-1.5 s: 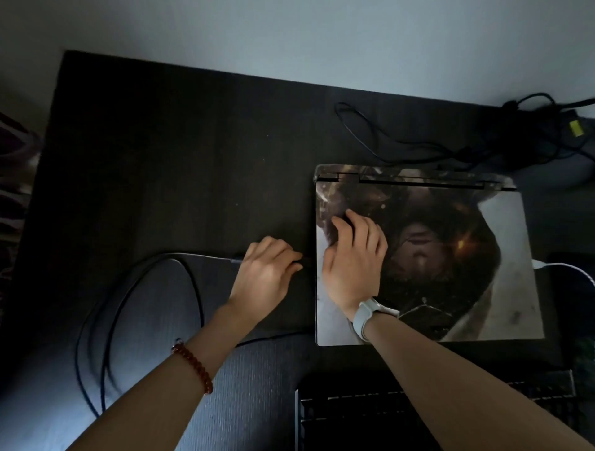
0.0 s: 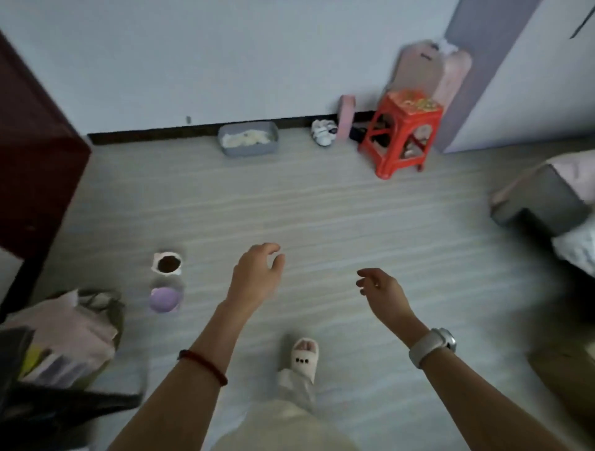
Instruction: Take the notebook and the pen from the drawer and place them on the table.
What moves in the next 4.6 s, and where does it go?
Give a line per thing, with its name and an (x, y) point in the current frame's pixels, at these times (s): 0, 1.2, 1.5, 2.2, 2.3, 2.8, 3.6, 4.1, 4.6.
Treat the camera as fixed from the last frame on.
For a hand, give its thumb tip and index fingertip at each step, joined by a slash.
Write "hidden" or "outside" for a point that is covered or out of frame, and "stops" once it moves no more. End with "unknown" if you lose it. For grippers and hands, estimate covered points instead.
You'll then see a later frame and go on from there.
left hand: (280, 254)/(278, 246) (516, 51)/(513, 53) (552, 31)/(550, 33) outside outside outside outside outside outside
right hand: (366, 279)/(356, 272) (549, 78)/(543, 78) (575, 57)/(570, 59) outside outside outside outside outside outside

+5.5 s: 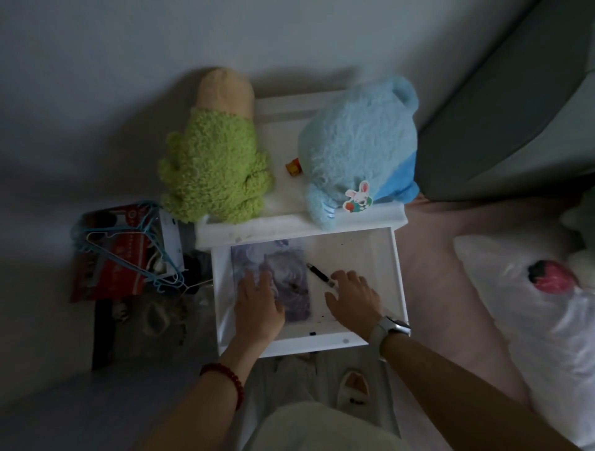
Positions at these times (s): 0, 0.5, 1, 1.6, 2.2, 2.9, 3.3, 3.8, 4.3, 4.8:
white drawer with black knob: (309, 293) (309, 293) (309, 293) (304, 310) (304, 304) (304, 250) (325, 269) hidden hidden hidden
purple illustrated notebook: (272, 282) (271, 269) (279, 283) outside (543, 373) (494, 266) outside hidden hidden hidden
black pen: (330, 283) (317, 263) (318, 281) outside outside outside hidden hidden hidden hidden
left hand: (275, 297)/(264, 267) (282, 288)/(259, 261) (272, 289)/(272, 274) (320, 357)/(320, 343) (317, 354)/(321, 339) (303, 250)/(293, 223) (413, 284)/(397, 256) outside unknown
right hand: (325, 290)/(331, 276) (315, 275)/(318, 272) (309, 271)/(312, 271) (473, 338)/(463, 323) (481, 298)/(474, 290) (475, 268)/(468, 263) (574, 360)/(570, 347) outside unknown

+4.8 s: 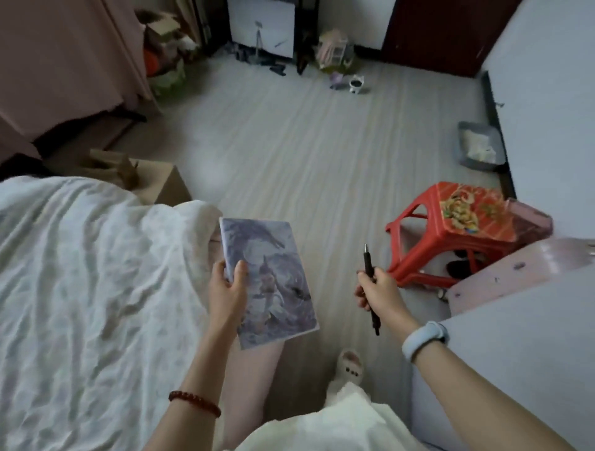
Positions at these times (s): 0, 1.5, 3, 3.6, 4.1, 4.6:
purple illustrated notebook: (269, 282) outside outside outside outside outside
black pen: (371, 289) outside outside outside outside outside
left hand: (241, 261)/(240, 263) outside outside outside outside outside
right hand: (359, 273)/(357, 278) outside outside outside outside outside

